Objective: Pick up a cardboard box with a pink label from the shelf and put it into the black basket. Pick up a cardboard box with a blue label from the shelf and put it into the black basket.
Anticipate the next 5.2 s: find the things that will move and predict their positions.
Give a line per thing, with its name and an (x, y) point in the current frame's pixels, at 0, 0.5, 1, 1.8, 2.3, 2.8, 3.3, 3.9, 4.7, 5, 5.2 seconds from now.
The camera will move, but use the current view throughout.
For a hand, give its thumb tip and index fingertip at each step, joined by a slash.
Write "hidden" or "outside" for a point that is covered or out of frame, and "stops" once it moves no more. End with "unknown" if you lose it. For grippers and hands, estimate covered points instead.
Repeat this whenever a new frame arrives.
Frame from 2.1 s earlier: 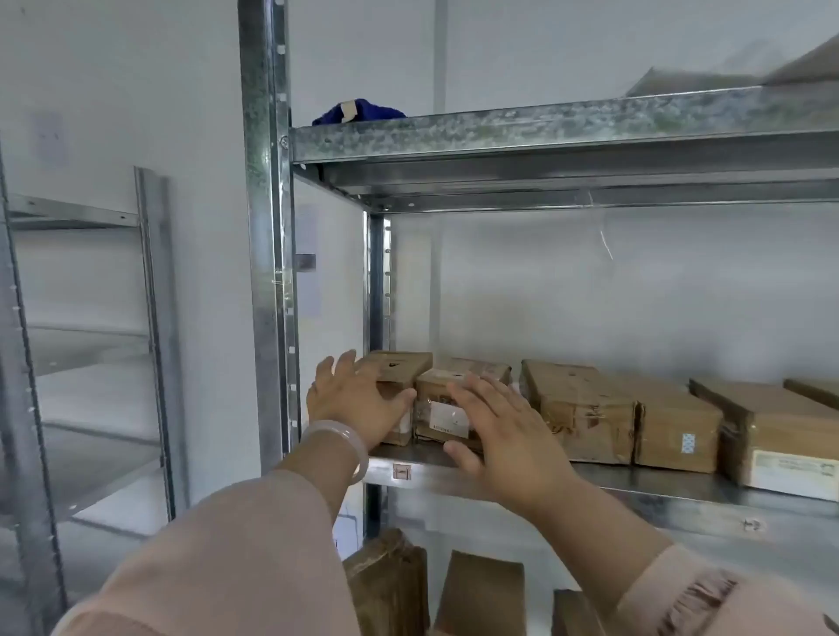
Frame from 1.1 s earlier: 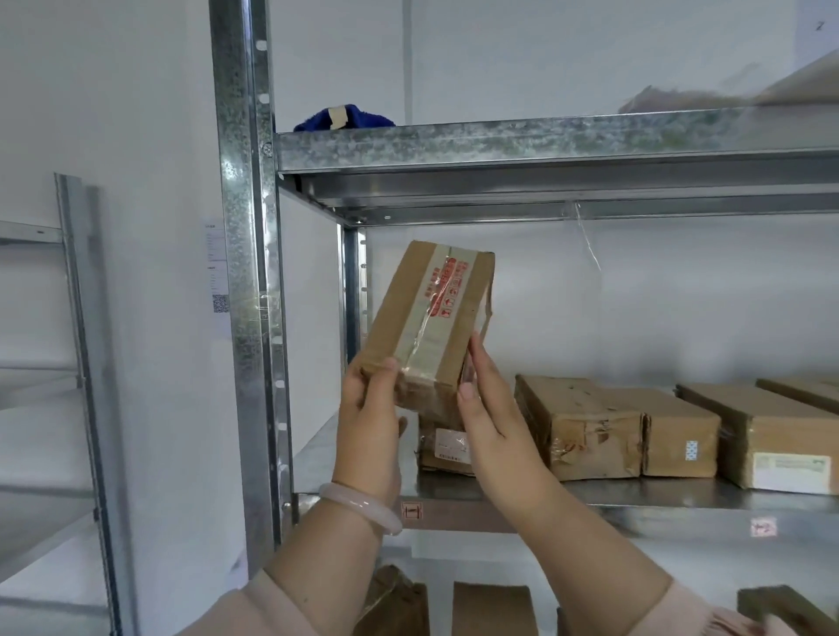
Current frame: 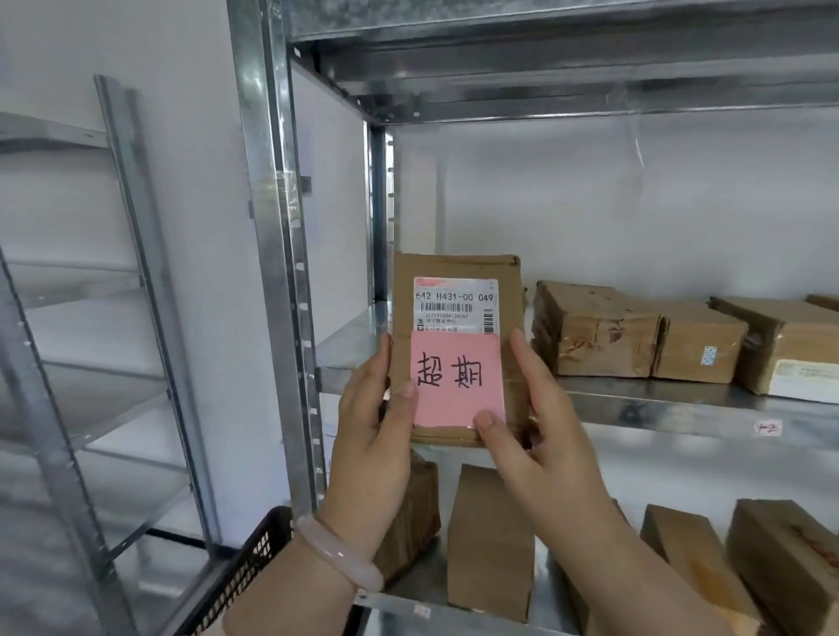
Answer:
cardboard box with pink label: (458, 349) (303, 546) outside (237, 558) (305, 582) (320, 586) (259, 513) hidden hidden hidden hidden
left hand: (410, 375)/(394, 326) (270, 615)/(275, 537) outside (217, 573)/(227, 545) (291, 593)/(299, 570) (309, 597)/(319, 574) (260, 513)/(277, 488) (227, 492)/(246, 438) (455, 330)/(464, 296) (470, 329)/(473, 289) (458, 325)/(460, 287)
right hand: (480, 414)/(514, 332) (318, 630)/(327, 547) outside/(119, 633) (231, 560)/(261, 522) (289, 581)/(316, 557) (294, 585)/(321, 561) (251, 530)/(283, 497) (221, 529)/(265, 458) (454, 399)/(496, 330) (482, 363)/(514, 306) (488, 335)/(514, 293)

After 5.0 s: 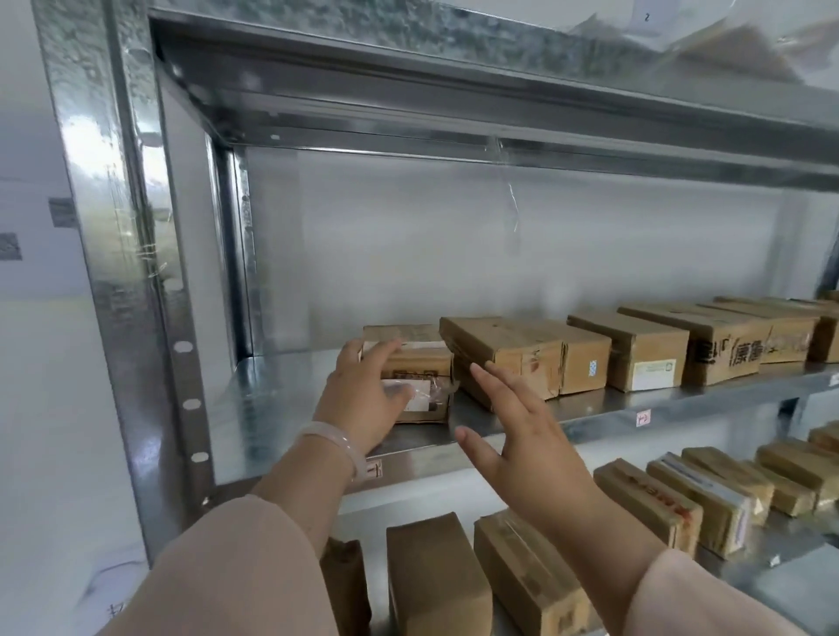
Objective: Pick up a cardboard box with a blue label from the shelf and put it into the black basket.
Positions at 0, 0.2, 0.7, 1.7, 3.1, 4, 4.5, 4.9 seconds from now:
taped cardboard box with white labels: (409, 374) (401, 365) (407, 321) (352, 367) (347, 383) stops
cardboard box with blue label and red print: (505, 355) (505, 355) (505, 355) (505, 355) (500, 308) (514, 326) (519, 385) (335, 621)
left hand: (410, 385)/(402, 338) (398, 382)/(391, 338) (374, 319)/(378, 327) (334, 347)/(331, 337) (501, 355)/(498, 310) (488, 351)/(501, 345) (537, 440)/(475, 373) outside/(210, 628)
right hand: (456, 426)/(473, 357) (451, 392)/(461, 341) (437, 339)/(436, 306) (395, 348)/(396, 307) (570, 311)/(569, 283) (585, 345)/(575, 307) (549, 455)/(550, 374) outside/(386, 561)

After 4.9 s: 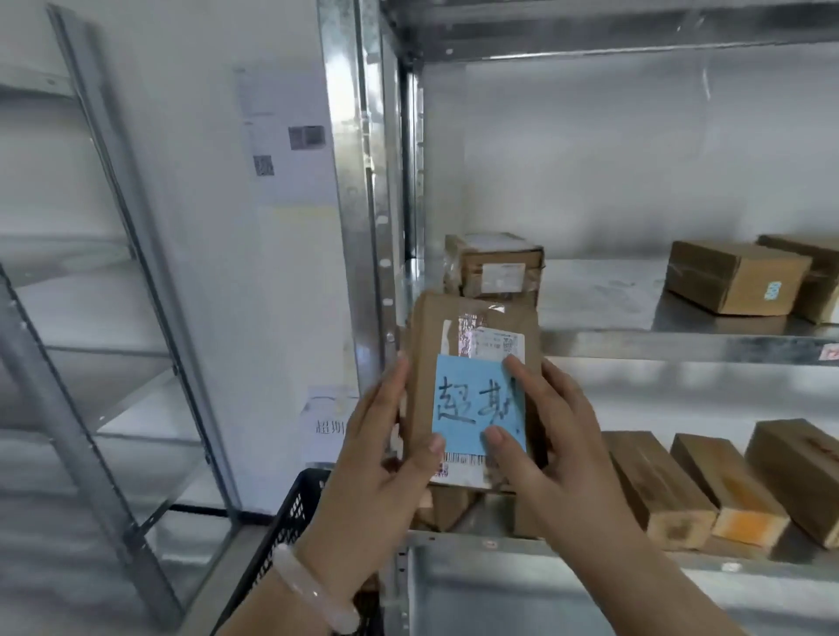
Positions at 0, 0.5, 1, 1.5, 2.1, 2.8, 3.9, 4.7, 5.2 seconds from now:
cardboard box with blue label and red print: (472, 391) (228, 551) (235, 532) (298, 516) (332, 534) (334, 543) (270, 507) hidden hidden
left hand: (441, 431)/(407, 350) (202, 608)/(198, 533) (217, 557)/(216, 515) (287, 525)/(287, 502) (325, 540)/(326, 521) (322, 559)/(322, 532) (266, 533)/(271, 497) (435, 495)/(441, 420) outside/(813, 312)
right hand: (495, 440)/(511, 360) (221, 612)/(262, 508) (263, 536)/(285, 487) (311, 524)/(332, 496) (336, 538)/(355, 519) (339, 555)/(354, 535) (275, 554)/(300, 506) (470, 540)/(518, 455) outside

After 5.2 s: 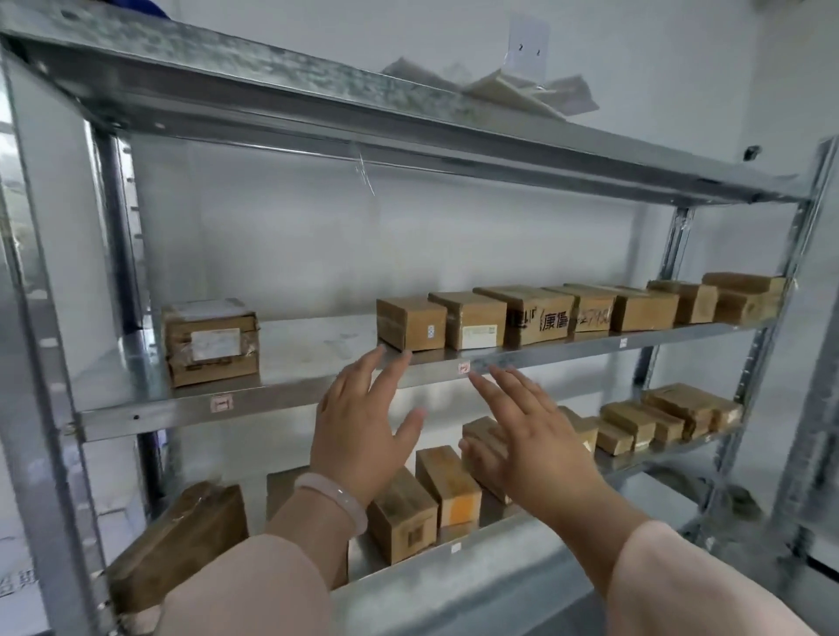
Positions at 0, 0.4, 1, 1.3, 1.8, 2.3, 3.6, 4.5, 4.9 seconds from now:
small cardboard box with checkered sticker: (410, 323) (410, 323) (411, 320) (397, 281) (369, 289) (360, 317) (365, 328) stops
cardboard box with blue label marked 3644: (469, 320) (469, 320) (469, 320) (469, 320) (469, 320) (469, 320) (455, 298) (471, 283) (480, 307)
left hand: (423, 401)/(407, 346) (429, 339)/(417, 302) (407, 318)/(401, 296) (390, 296)/(378, 275) (358, 292)/(362, 300) (370, 299)/(344, 300) (456, 295)/(439, 282) (464, 291)/(449, 274) (489, 327)/(467, 291)
right hand: (462, 439)/(473, 370) (452, 358)/(462, 311) (433, 318)/(439, 284) (426, 288)/(430, 268) (399, 296)/(406, 267) (375, 319)/(371, 296) (495, 284)/(489, 276) (488, 300)/(489, 272) (497, 331)/(499, 296)

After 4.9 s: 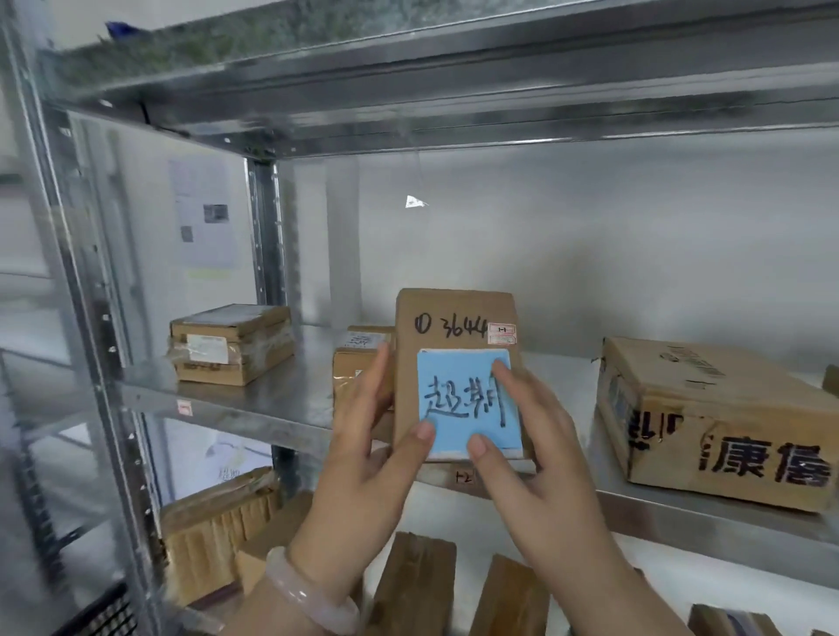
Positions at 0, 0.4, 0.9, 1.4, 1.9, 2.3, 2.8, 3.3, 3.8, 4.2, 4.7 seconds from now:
cardboard box with blue label marked 3644: (459, 380) (247, 436) outside outside outside (112, 524) (207, 561) (237, 588) (228, 593) (228, 593) hidden
left hand: (432, 427)/(396, 345) (246, 503)/(249, 424) outside outside outside (94, 542)/(109, 517) (195, 575)/(210, 555) (220, 609)/(239, 586) (137, 550)/(163, 529) outside/(48, 571) outside/(61, 576)
right hand: (472, 440)/(495, 368) (285, 505)/(308, 419) outside outside outside/(37, 498) (105, 523)/(146, 494) (161, 553)/(198, 535) (168, 578)/(205, 562) (106, 566)/(148, 542) outside/(32, 614) outside

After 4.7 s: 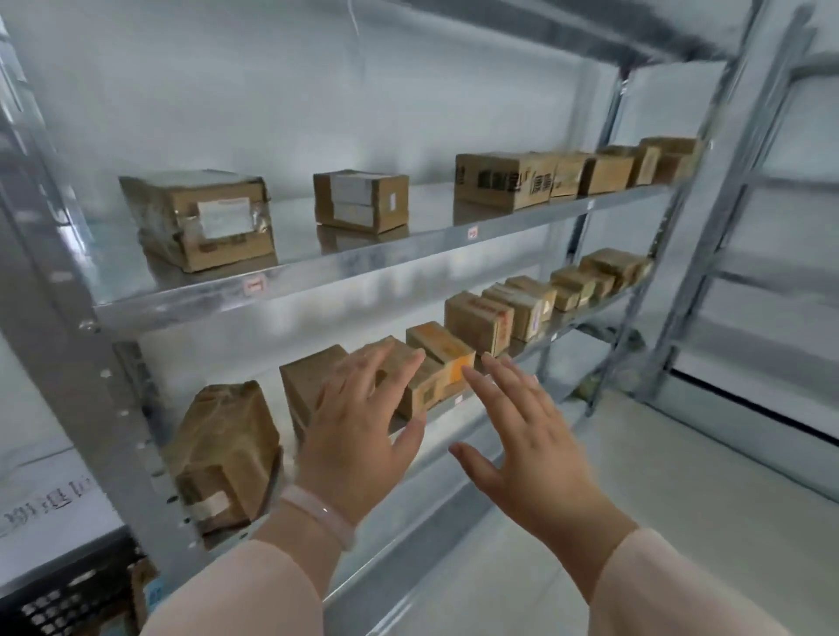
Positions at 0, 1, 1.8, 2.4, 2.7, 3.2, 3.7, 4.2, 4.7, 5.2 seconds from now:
cardboard box with blue label and black characters: (505, 180) (505, 180) (512, 152) (519, 129) (509, 124) (508, 134) (488, 157) (447, 239) (379, 403) (266, 602)
left hand: (419, 409)/(412, 353) (539, 186)/(533, 154) (526, 153)/(516, 139) (559, 133)/(523, 131) (524, 141)/(515, 129) (539, 143)/(504, 125) (493, 175)/(475, 151) (470, 230)/(412, 218) (386, 409)/(337, 410) outside
right hand: (451, 443)/(466, 365) (543, 200)/(555, 166) (564, 140)/(551, 144) (542, 153)/(544, 122) (552, 141)/(553, 121) (534, 161)/(541, 128) (541, 172)/(546, 134) (521, 210)/(510, 188) (444, 364)/(422, 333) (384, 491)/(346, 429)

